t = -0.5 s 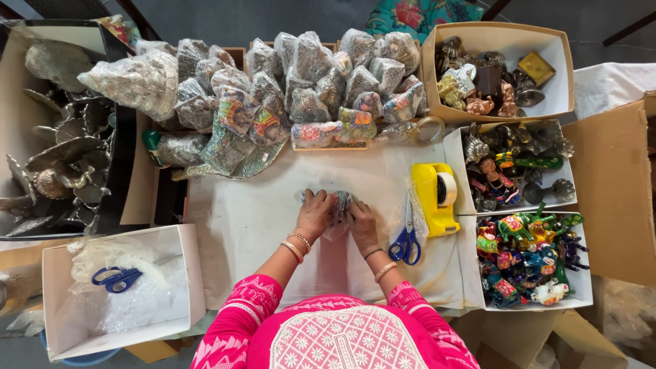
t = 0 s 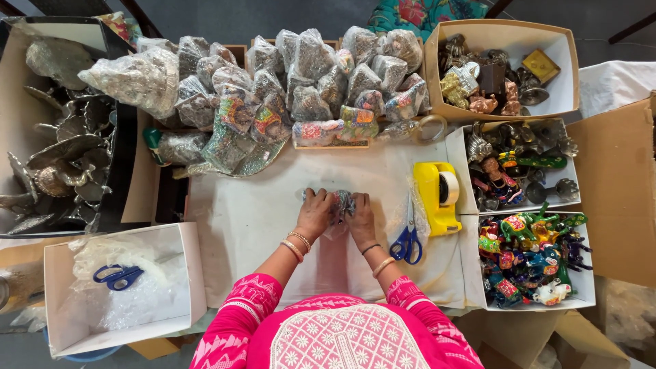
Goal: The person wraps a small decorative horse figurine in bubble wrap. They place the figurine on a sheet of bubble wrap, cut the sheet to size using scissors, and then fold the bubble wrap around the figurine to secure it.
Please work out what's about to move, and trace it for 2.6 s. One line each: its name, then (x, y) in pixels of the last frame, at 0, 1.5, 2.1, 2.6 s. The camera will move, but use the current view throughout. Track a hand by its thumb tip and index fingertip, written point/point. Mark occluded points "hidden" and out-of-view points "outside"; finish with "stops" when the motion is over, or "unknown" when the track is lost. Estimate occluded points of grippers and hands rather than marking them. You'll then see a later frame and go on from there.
right hand: (346, 210)/(351, 195) (336, 216)/(337, 210) (341, 218)/(343, 213) (336, 214)/(336, 205)

